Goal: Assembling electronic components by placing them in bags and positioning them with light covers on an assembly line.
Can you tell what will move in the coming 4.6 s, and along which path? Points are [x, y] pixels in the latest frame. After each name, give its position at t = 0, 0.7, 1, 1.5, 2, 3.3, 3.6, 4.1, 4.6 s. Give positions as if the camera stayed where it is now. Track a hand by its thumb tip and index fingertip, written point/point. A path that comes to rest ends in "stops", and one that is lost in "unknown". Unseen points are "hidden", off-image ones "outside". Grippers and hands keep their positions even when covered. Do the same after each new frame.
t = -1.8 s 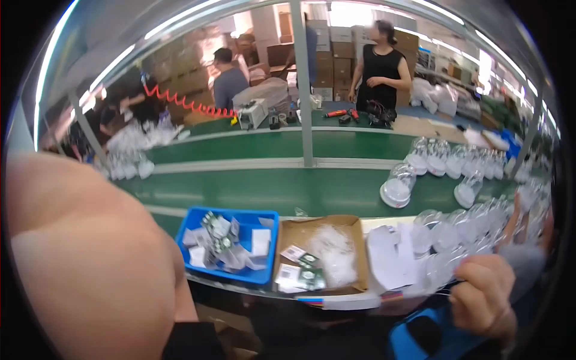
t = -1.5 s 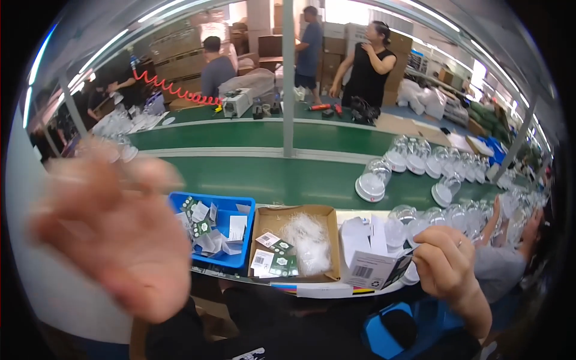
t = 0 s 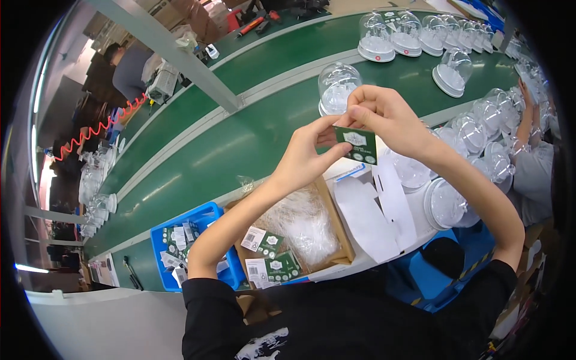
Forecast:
green and white folded hang tag: [356, 145] [324, 85] [318, 84] [313, 89] hidden hidden [228, 58] [223, 56] hidden
clear dome light with white base: [339, 88] [339, 88] [339, 88] [339, 88] [339, 88] [264, 55] [252, 53] [239, 61] [239, 61]
left hand: [348, 147]/[348, 120] [319, 75]/[319, 67] [315, 75]/[314, 66] [311, 80]/[314, 71] [318, 79]/[317, 75] [247, 36]/[244, 35] [245, 40]/[245, 39] [251, 59]/[239, 45] [253, 334]/[267, 304]
right hand: [352, 107]/[349, 114] [337, 67]/[339, 68] [333, 70]/[334, 71] [329, 73]/[332, 70] [322, 81]/[329, 79] [351, 134]/[350, 95] [357, 138]/[353, 97] [351, 140]/[350, 98] [342, 126]/[342, 113]

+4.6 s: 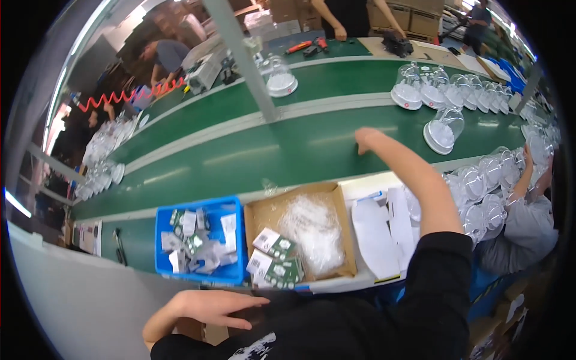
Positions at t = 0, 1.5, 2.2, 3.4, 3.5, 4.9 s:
green and white folded hang tag: [275, 244] [275, 244] [275, 244] [275, 244] [275, 244] [259, 219]
left hand: [251, 327]/[268, 300] [282, 304]/[284, 304] [295, 264]/[298, 265] [274, 323]/[277, 316] [279, 311]/[281, 304] [255, 208]/[252, 211]
right hand: [359, 155]/[361, 144] [372, 308]/[373, 306] [366, 234]/[367, 233] [370, 256]/[373, 251] [371, 260]/[374, 255] [307, 203]/[309, 201]

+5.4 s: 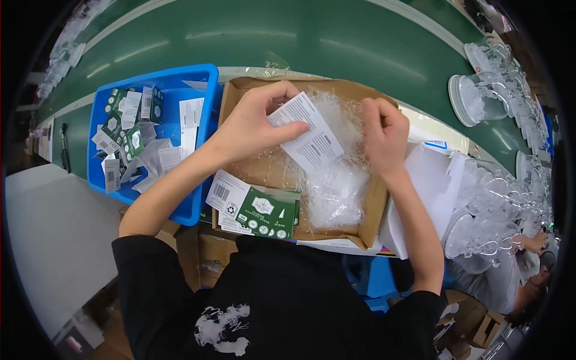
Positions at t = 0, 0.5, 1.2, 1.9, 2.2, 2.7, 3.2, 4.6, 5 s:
green and white folded hang tag: [306, 132] [303, 112] [335, 158] [319, 163] [319, 160] [317, 159] stops
left hand: [305, 126]/[303, 112] [299, 107]/[302, 95] [313, 148]/[327, 119] [246, 66]/[254, 53] [251, 67]/[252, 61] [261, 60]/[258, 57] [262, 69]/[258, 67] [225, 64]/[229, 58] [219, 63]/[222, 57]
right hand: [361, 104]/[363, 119] [341, 120]/[344, 116] [334, 132]/[334, 129] [329, 129]/[330, 127] [329, 127]/[329, 124] stops

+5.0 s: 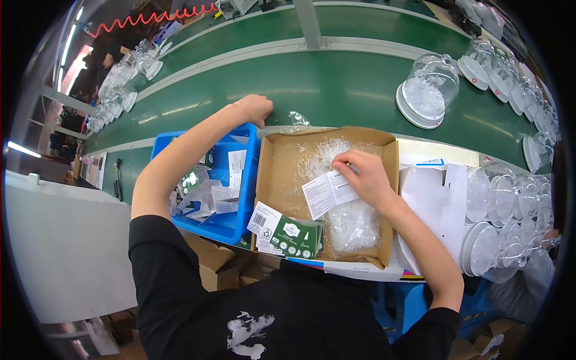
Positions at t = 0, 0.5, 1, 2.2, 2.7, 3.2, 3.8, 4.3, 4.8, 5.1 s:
green and white folded hang tag: [329, 193] [328, 192] [342, 170] [359, 149] [360, 138] [359, 148] [358, 155] [360, 159] [368, 161] [349, 155]
thin clear plastic tag fastener: hidden hidden hidden [373, 135] [374, 128] [398, 133] [375, 131] [356, 131] [362, 135] [352, 136]
left hand: [257, 123]/[259, 119] [257, 123]/[259, 118] [283, 113]/[283, 109] [361, 147]/[358, 144] [361, 138]/[359, 134] [359, 143]/[359, 140] [358, 149]/[361, 143] [352, 133]/[354, 141] [355, 144]/[354, 150] [348, 130]/[347, 132]
right hand: [336, 166]/[338, 163] [335, 166]/[336, 163] [350, 147]/[349, 148] [375, 134]/[374, 135] [380, 131]/[379, 130] [373, 131]/[373, 129] [366, 136]/[370, 135] [360, 137]/[362, 133] [373, 131]/[374, 119] [355, 137]/[355, 123]

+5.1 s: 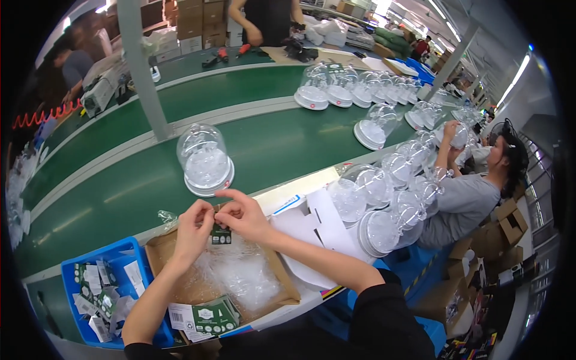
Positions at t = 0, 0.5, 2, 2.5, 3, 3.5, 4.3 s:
left hand: [211, 211]/[211, 212] [193, 199]/[196, 201] [213, 210]/[211, 194] [212, 211]/[211, 198] [212, 212]/[211, 198] [213, 214]/[211, 200] [214, 215]/[206, 211]
right hand: [219, 215]/[214, 202] [215, 221]/[213, 223] [223, 207]/[219, 205] [223, 208]/[219, 205] [222, 209]/[218, 206] [220, 214]/[217, 212] [219, 215]/[216, 214]

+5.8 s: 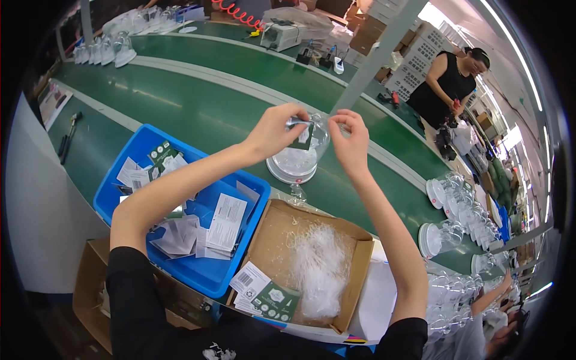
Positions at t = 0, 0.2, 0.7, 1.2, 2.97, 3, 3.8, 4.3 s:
green and white folded hang tag: [301, 134] [301, 130] [294, 127] hidden [262, 81] [262, 81] hidden hidden
clear dome light with white base: [296, 155] [296, 155] [296, 155] [296, 155] [270, 112] [273, 104] [286, 65] [291, 75]
thin clear plastic tag fastener: [320, 121] [316, 114] [309, 118] [305, 110] hidden hidden hidden hidden
left hand: [304, 127]/[307, 118] [306, 118]/[309, 110] [298, 119]/[299, 110] [296, 115]/[301, 100] [282, 79]/[279, 74] [285, 71]/[282, 66] [292, 69]/[291, 53] [244, 209]/[245, 206]
right hand: [331, 124]/[333, 123] [326, 118]/[328, 118] [319, 122]/[321, 122] [313, 116]/[317, 115] [338, 199]/[352, 172] [338, 200]/[352, 170] [327, 196]/[340, 160] [332, 189]/[342, 158]

